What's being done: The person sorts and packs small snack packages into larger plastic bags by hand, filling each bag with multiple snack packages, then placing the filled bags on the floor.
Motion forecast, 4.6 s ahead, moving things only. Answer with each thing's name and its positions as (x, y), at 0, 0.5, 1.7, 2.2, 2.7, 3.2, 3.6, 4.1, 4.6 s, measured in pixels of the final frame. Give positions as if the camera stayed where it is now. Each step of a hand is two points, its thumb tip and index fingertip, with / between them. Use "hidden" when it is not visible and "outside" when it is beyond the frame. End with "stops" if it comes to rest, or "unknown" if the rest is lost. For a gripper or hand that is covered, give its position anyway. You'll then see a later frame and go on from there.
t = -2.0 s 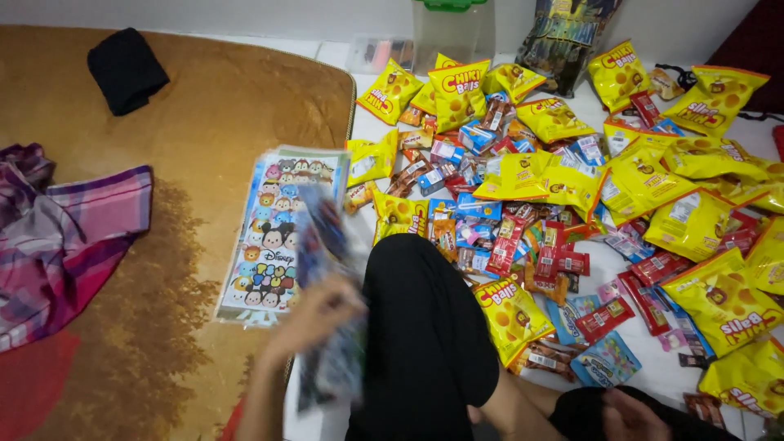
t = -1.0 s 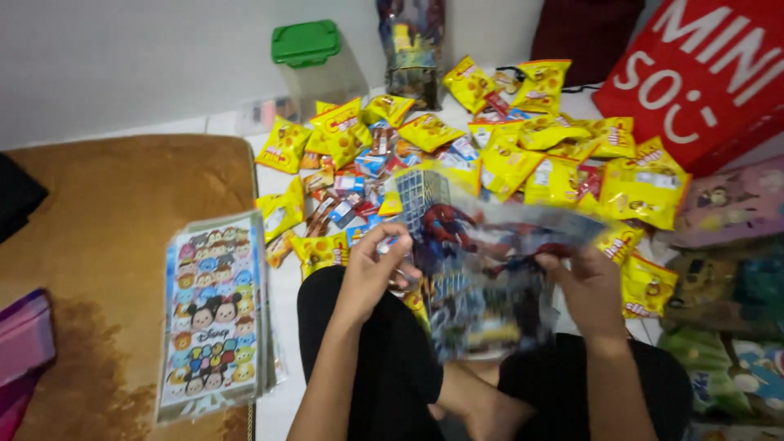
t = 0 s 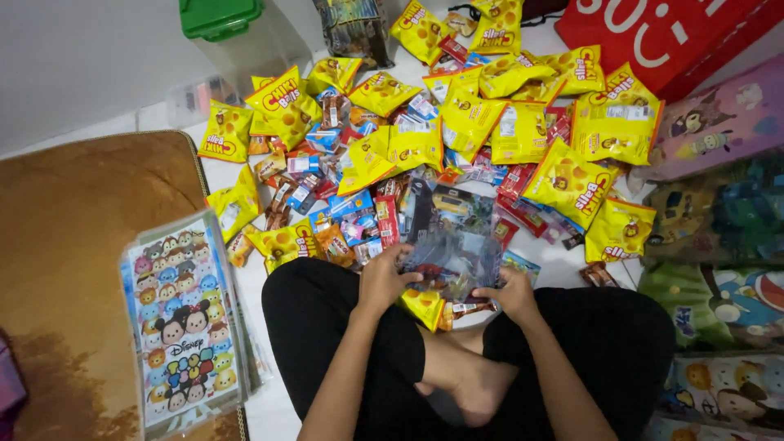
small blue and brown milk carton: hidden hidden (555, 181) (459, 274) (432, 284) (459, 286) stops
left hand: (422, 282)/(413, 251) (425, 279)/(418, 284) (415, 278)/(428, 260) (415, 283)/(429, 268) (416, 279)/(430, 272) (417, 279)/(432, 270) (416, 278)/(435, 264) (417, 277)/(431, 262) (418, 284)/(430, 274)
right hand: (471, 293)/(486, 286) (466, 303)/(482, 292) (544, 195)/(550, 179) (462, 294)/(461, 267) (453, 297)/(449, 279) (533, 239)/(529, 231) (523, 236)/(531, 215) (541, 246)/(543, 247) (462, 281)/(467, 278)

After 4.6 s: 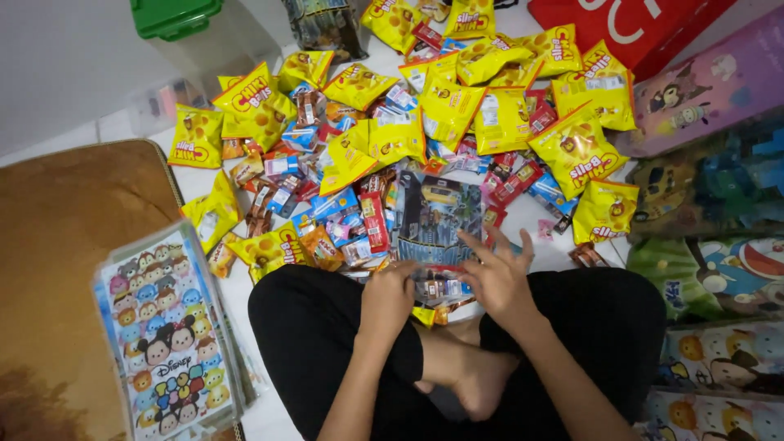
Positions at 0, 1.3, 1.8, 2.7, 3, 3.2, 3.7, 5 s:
Spider-Man plastic bag: (437, 233) (445, 234) (453, 226) (464, 224) (461, 230) (461, 231) (448, 234) (453, 232)
brown snack packet: hidden (369, 186) (378, 182) (479, 266) (462, 282) (455, 284) stops
left hand: (409, 280)/(421, 269) (419, 278)/(434, 264) (396, 202)/(390, 194) (482, 276)/(489, 257) (456, 282)/(463, 276) (455, 268)/(454, 259) (324, 235)/(318, 220) (443, 290)/(445, 292)
right hand: (453, 274)/(459, 271) (507, 282)/(501, 274) (511, 269)/(508, 264) (514, 277)/(507, 272) (514, 281)/(509, 277) (514, 282)/(510, 277) (514, 285)/(511, 280) (508, 286)/(504, 281)

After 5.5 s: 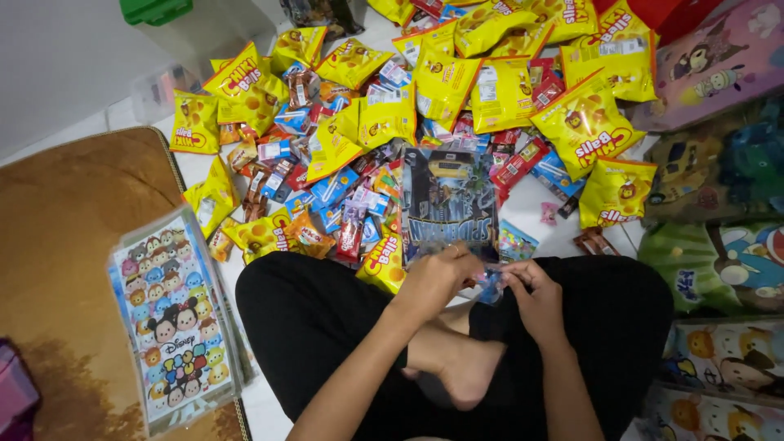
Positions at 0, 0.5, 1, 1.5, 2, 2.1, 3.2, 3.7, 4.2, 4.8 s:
Spider-Man plastic bag: (450, 214) (449, 225) (445, 225) (442, 223) (438, 229) (438, 228) (445, 224) (444, 224) (444, 221) (446, 217)
left hand: (473, 270)/(477, 273) (349, 232)/(340, 207) (323, 240)/(310, 218) (332, 232)/(313, 214) (325, 216)/(322, 206) (354, 231)/(352, 220) (313, 236)/(303, 218) (308, 232)/(310, 227) (362, 239)/(368, 233) (395, 238)/(384, 231)
right hand: (507, 274)/(502, 269) (508, 273)/(504, 268) (505, 278)/(503, 277) (509, 275)/(506, 272) (502, 282)/(497, 286) (502, 283)/(497, 287) (502, 270)/(499, 267) (503, 273)/(499, 262) stops

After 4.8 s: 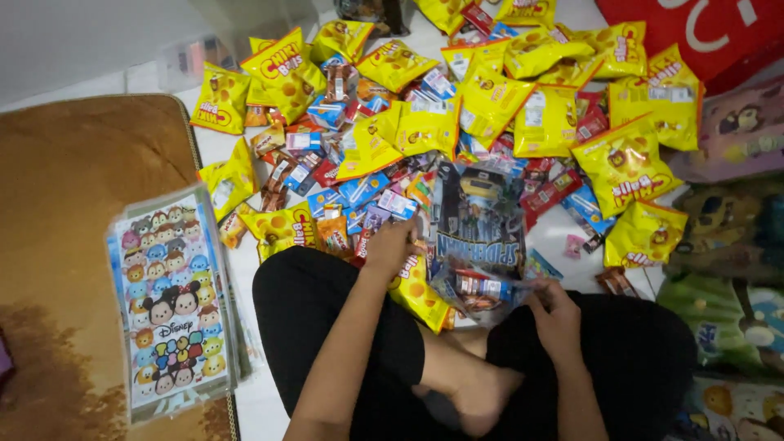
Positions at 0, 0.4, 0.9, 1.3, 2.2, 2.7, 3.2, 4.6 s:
Spider-Man plastic bag: (478, 236) (481, 241) (488, 238) (495, 234) (485, 233) (476, 236) (475, 237) (482, 235)
orange snack packet: (414, 239) (410, 247) (485, 293) (495, 286) (490, 287) (476, 279) stops
left hand: (421, 250)/(411, 241) (394, 259)/(377, 256) (477, 291)/(470, 282) (481, 279)/(473, 275) (462, 270)/(462, 264) (299, 204)/(280, 189) (357, 214)/(361, 199) (435, 279)/(445, 282)

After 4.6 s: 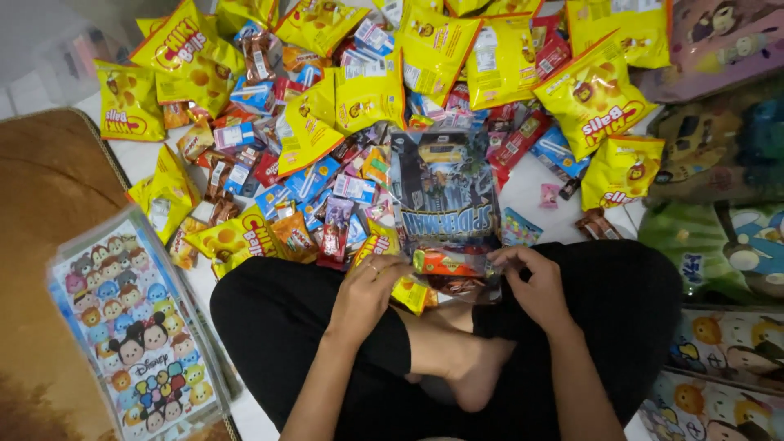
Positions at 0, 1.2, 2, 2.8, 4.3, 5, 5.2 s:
Spider-Man plastic bag: (446, 211) (445, 208) (456, 200) (445, 197) (461, 231) (447, 236) (426, 187)
yellow Chiki Balls packet: (622, 172) (622, 172) (605, 157) (509, 246) (483, 273) (460, 296) (448, 232)
orange snack packet: (447, 263) (433, 268) (472, 259) hidden hidden hidden hidden
left hand: (401, 272)/(412, 273) (399, 282)/(416, 286) (415, 272)/(425, 279) (405, 281)/(407, 262) (353, 272)/(291, 246) (339, 269)/(266, 245) (332, 273)/(259, 255)
right hand: (505, 261)/(494, 261) (450, 275)/(435, 258) (594, 159)/(644, 145) (534, 249)/(553, 216) (573, 221)/(576, 223) (491, 277)/(506, 209) (507, 221)/(497, 214)

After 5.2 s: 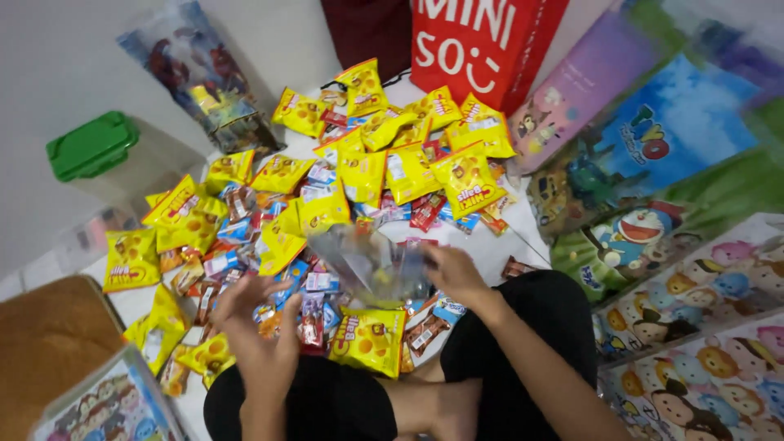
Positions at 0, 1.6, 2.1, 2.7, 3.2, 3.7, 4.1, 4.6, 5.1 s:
Spider-Man plastic bag: (371, 263) (564, 204) stops
Disney Tsum Tsum plastic bag: (104, 407) (104, 407) outside outside (362, 356) (361, 311) (357, 229) (371, 259) (368, 256)
yellow Chiki Balls packet: (382, 279) hidden hidden hidden hidden (570, 192) stops
left hand: (294, 297)/(247, 282) (218, 377)/(195, 378) outside outside (434, 391)/(441, 380) (320, 309)/(320, 303) (336, 313)/(338, 313) (364, 315)/(358, 309) (381, 322)/(362, 303)
right hand: (428, 268)/(419, 264) (460, 260)/(474, 226) unknown

